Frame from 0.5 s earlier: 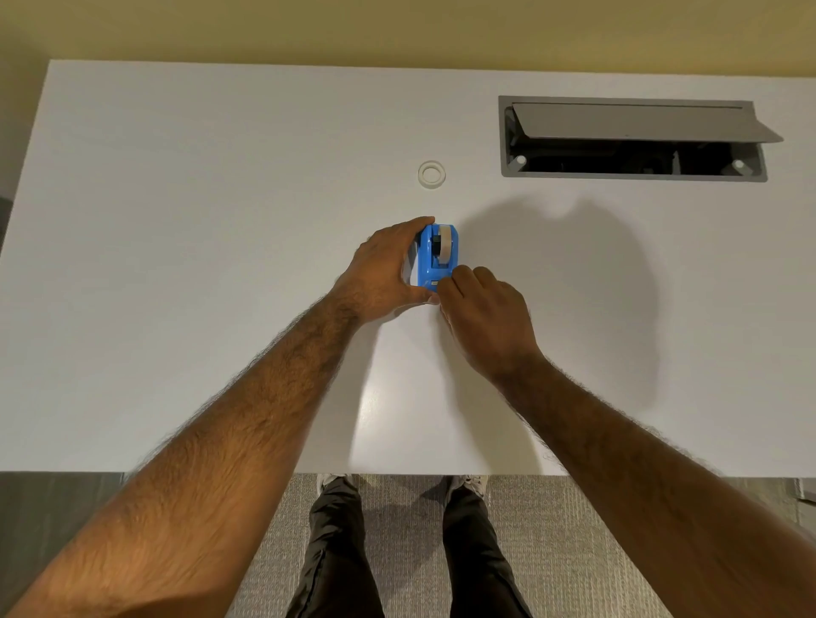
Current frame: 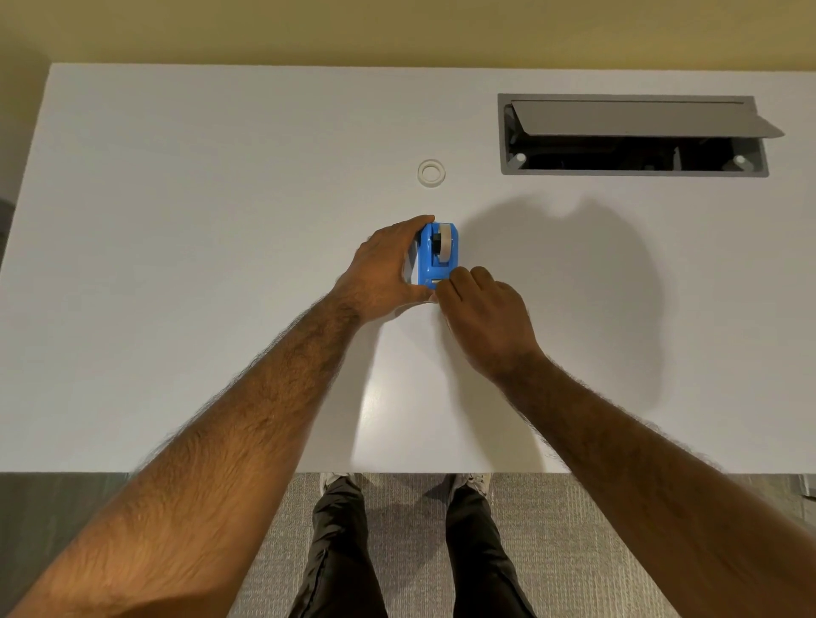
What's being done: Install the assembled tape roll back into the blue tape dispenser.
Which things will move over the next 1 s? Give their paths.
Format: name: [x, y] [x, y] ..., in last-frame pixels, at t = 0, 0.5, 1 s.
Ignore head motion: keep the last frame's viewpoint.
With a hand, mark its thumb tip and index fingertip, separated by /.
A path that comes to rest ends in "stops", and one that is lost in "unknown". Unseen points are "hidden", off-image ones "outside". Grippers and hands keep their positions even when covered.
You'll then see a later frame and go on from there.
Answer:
right hand: [454, 302]/[452, 288] [451, 328]/[455, 312] [444, 280]/[438, 294]

